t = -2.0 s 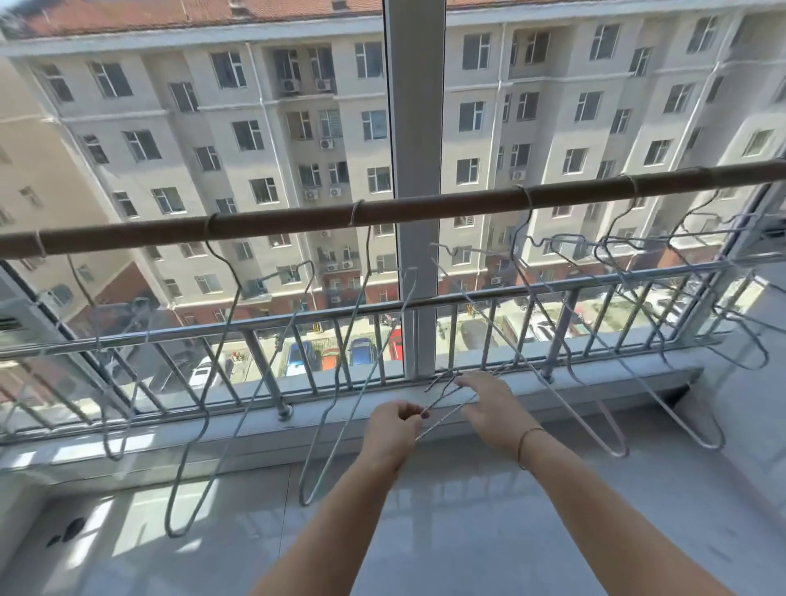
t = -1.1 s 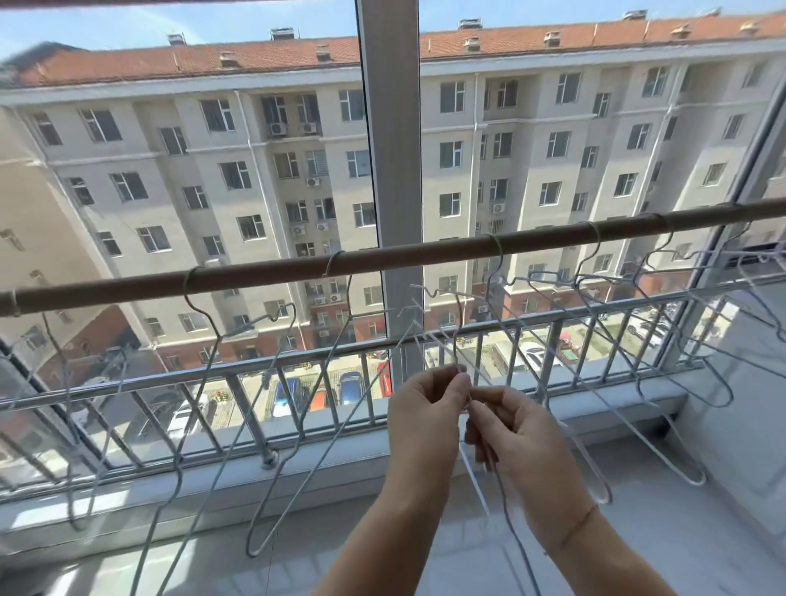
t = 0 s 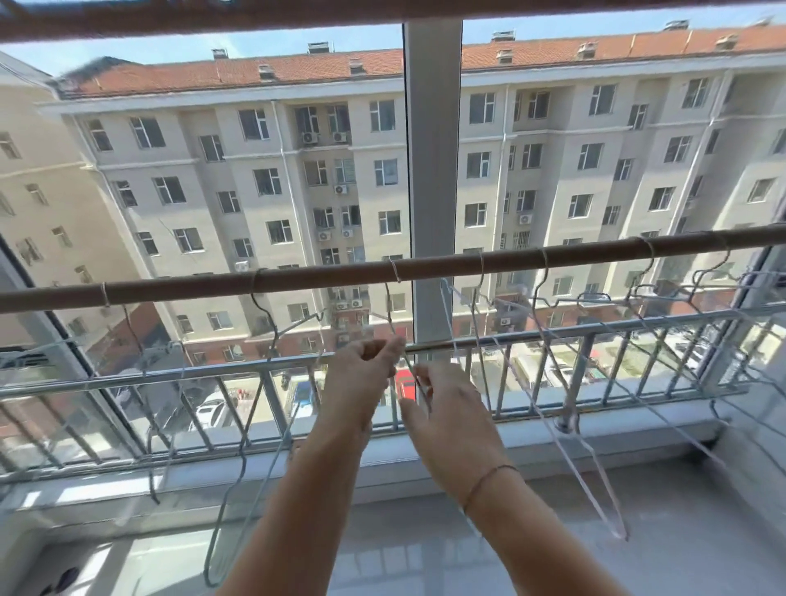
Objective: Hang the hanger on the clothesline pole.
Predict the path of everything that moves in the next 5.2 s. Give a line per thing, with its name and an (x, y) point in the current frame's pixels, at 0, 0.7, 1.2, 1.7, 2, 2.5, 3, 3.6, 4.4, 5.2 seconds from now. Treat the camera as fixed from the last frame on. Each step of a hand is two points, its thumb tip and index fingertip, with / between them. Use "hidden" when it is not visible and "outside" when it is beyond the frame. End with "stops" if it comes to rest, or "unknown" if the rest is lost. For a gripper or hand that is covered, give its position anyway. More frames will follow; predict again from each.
pale green wire hanger: (395, 369) (369, 438) (382, 476) (381, 474) (395, 478) (413, 409) (395, 400) (299, 397) stops
light gray wire hanger: (264, 418) (264, 418) (264, 418) (264, 418) (264, 418) (264, 418) (264, 418) (273, 415) (180, 407) (215, 416)
left hand: (403, 338)/(403, 345) (376, 396)/(386, 396) (347, 461)/(361, 467) (392, 468)/(397, 482) (394, 419)/(406, 422) (400, 329)/(412, 337) (365, 334)/(367, 343) (241, 333)/(262, 330) (141, 369)/(139, 367) (170, 437)/(181, 427)
right hand: (401, 390)/(406, 362) (399, 397)/(393, 387) (401, 460)/(401, 444) (403, 493)/(392, 504) (403, 475)/(383, 481) (392, 383)/(375, 379) (386, 379)/(368, 378) (334, 375)/(349, 345) (131, 415)/(127, 416) (192, 419)/(205, 399)

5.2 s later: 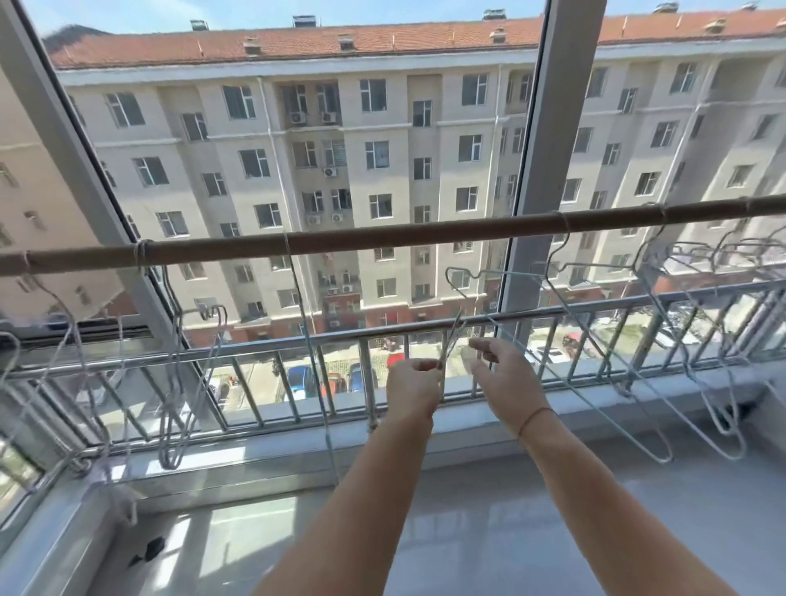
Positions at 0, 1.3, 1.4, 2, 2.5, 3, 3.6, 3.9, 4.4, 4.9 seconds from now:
light gray wire hanger: (445, 362) (461, 344) (459, 348) (441, 338) stops
gray wire hanger: (190, 375) (190, 375) (190, 375) (190, 375) (190, 375) (192, 365) (230, 364) (267, 359) (258, 352) (259, 360)
pale pink wire hanger: (182, 375) (182, 375) (182, 375) (182, 375) (182, 375) (149, 369) (132, 369) (117, 358) stops
left hand: (436, 377)/(448, 367) (459, 305)/(472, 319) (457, 312)/(470, 326) (383, 314)/(391, 320) (188, 335)/(190, 324) (173, 338)/(176, 339) (175, 336)/(182, 340) (149, 312)/(139, 299) (267, 317)/(277, 331) (265, 341)/(276, 341)
right hand: (471, 357)/(467, 342) (474, 344)/(460, 347) (472, 351)/(458, 356) (426, 344)/(424, 311) (239, 373)/(222, 348) (167, 350)/(156, 357) (224, 338)/(209, 344) (264, 333)/(249, 338) (254, 336)/(235, 348) (262, 347)/(251, 369)

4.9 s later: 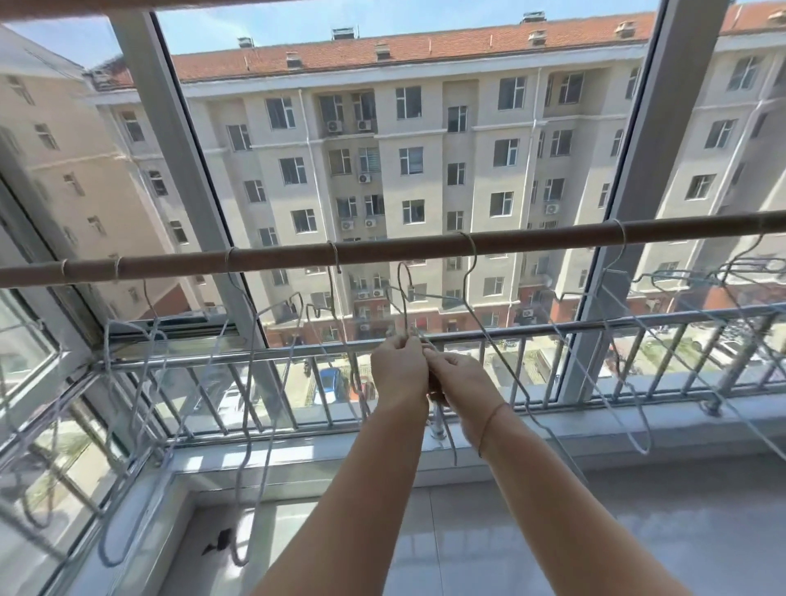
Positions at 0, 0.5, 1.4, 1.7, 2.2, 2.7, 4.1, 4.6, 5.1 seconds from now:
gray wire hanger: (418, 362) (421, 453) (485, 461) (481, 408) (431, 364) (439, 360) stops
pale pink wire hanger: (348, 350) (348, 350) (348, 350) (348, 350) (348, 350) (350, 353) (363, 455) (402, 446) (390, 375)
left hand: (415, 344)/(432, 344) (407, 452)/(426, 448) (494, 427)/(515, 444) (493, 388)/(517, 382) (450, 340)/(479, 335) (379, 321)/(379, 312) (331, 433)/(344, 432) (399, 394)/(410, 410) (379, 321)/(385, 329)
right hand: (420, 350)/(414, 372) (441, 432)/(430, 408) (495, 455)/(480, 454) (496, 402)/(481, 399) (450, 346)/(439, 352) (411, 356)/(404, 335) (399, 436)/(396, 431) (420, 446)/(396, 442) (387, 365)/(367, 365)

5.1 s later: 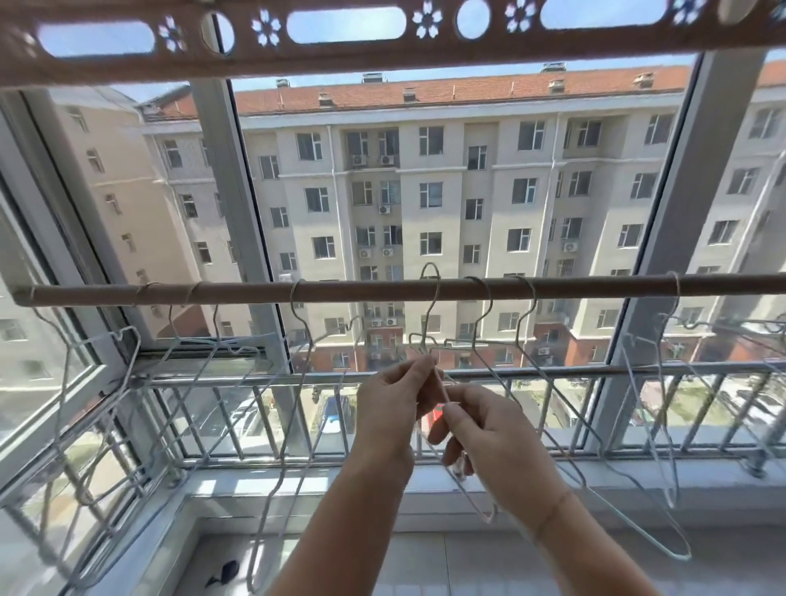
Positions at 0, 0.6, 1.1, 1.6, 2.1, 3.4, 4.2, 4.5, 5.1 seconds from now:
pale pink wire hanger: (445, 412) (413, 391) stops
gray wire hanger: (190, 399) (190, 399) (188, 406) (185, 411) (241, 422) (266, 550) (234, 420) (238, 407) (205, 409)
pale blue wire hanger: (141, 406) (141, 406) (141, 406) (141, 406) (141, 406) (141, 406) (141, 406) (141, 406) (154, 384)
left hand: (436, 357)/(442, 366) (376, 396)/(381, 379) (155, 369)/(171, 349) (214, 368)/(222, 357) (257, 391)/(263, 384) (259, 510)/(264, 531) (263, 365)/(267, 369) (264, 365)/(272, 371) (155, 353)/(160, 350)
right hand: (445, 402)/(426, 401) (418, 411)/(414, 369) (164, 413)/(165, 376) (162, 433)/(148, 429) (243, 425)/(254, 409) (293, 538)/(274, 555) (254, 398)/(236, 395) (252, 392)/(233, 389) (139, 420)/(147, 382)

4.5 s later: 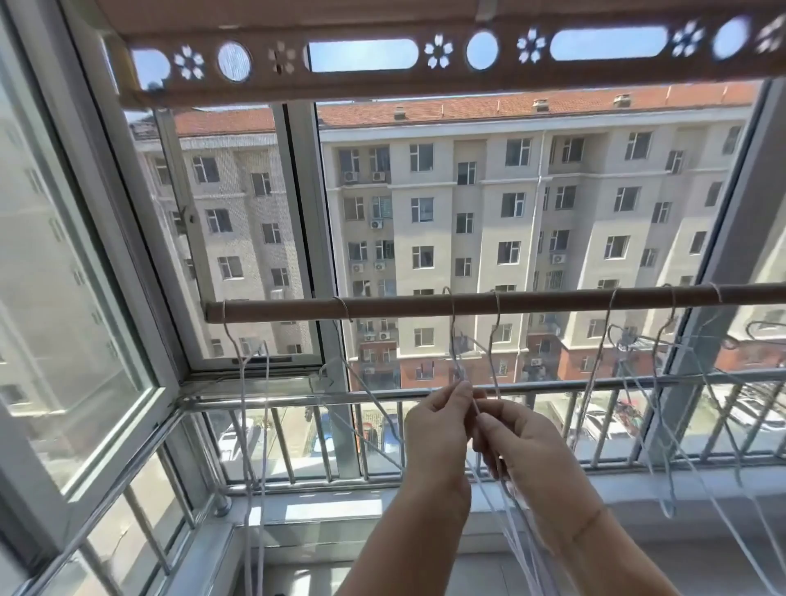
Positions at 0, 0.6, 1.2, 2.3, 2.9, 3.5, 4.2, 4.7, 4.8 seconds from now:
gray wire hanger: (479, 430) (459, 432) stops
pale blue wire hanger: (356, 399) (344, 408) (351, 390) (391, 525) (394, 419) (374, 431) (340, 417) (323, 420) (327, 420)
white wire hanger: (252, 442) (252, 442) (252, 442) (252, 442) (252, 442) (252, 442) (234, 446) (204, 453) (208, 453)
left hand: (470, 385)/(485, 390) (343, 375)/(338, 372) (349, 349)/(362, 340) (359, 480)/(344, 475) (400, 378)/(402, 377) (371, 404)/(362, 392) (237, 413)/(242, 408) (218, 412)/(224, 405) (221, 413)/(228, 407)
right hand: (475, 413)/(456, 412) (394, 448)/(391, 406) (348, 419)/(346, 407) (444, 535)/(425, 547) (412, 434)/(388, 432) (390, 461)/(372, 442) (333, 377)/(325, 393) (314, 377)/(308, 390) (318, 377)/(311, 389)

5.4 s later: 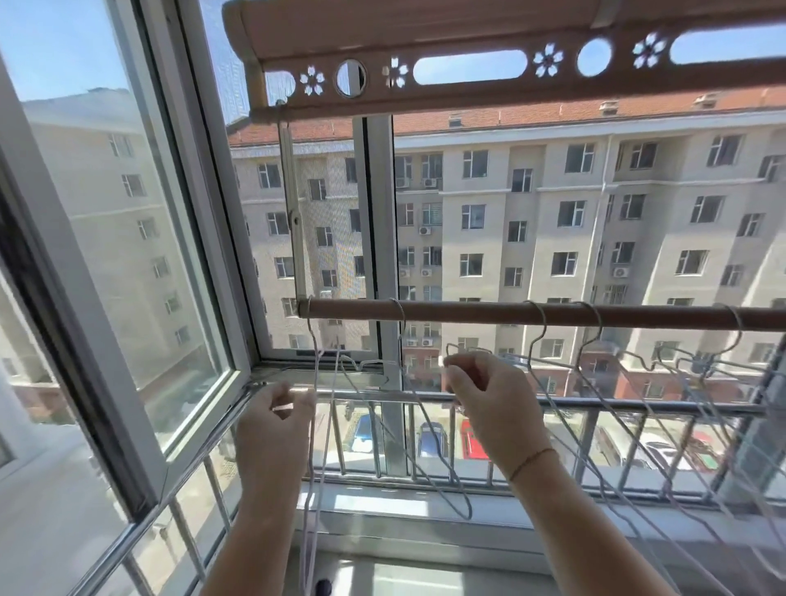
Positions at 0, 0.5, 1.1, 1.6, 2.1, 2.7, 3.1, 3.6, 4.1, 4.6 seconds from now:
pale pink wire hanger: (712, 436) (712, 436) (712, 436) (712, 436) (712, 436) (753, 434) outside (755, 447) (671, 424) (668, 423)
lilac wire hanger: (602, 442) (602, 442) (604, 441) (597, 433) (580, 432) (623, 441) stops
gray wire hanger: (547, 430) (547, 430) (568, 435) (509, 423) (506, 424) (537, 434) stops
left hand: (310, 388)/(297, 380) (577, 393)/(571, 376) (580, 408)/(583, 409) (512, 398)/(512, 395) (504, 394)/(504, 394) (564, 380)/(553, 377) outside (756, 423)/(756, 448) (670, 403)/(674, 416) (666, 404)/(667, 416)
right hand: (450, 366)/(440, 361) (638, 409)/(635, 400) (604, 411)/(602, 425) (590, 405)/(592, 423) (568, 404)/(564, 417) (697, 409)/(691, 405) outside outside (743, 421)/(727, 411) (741, 420)/(724, 407)

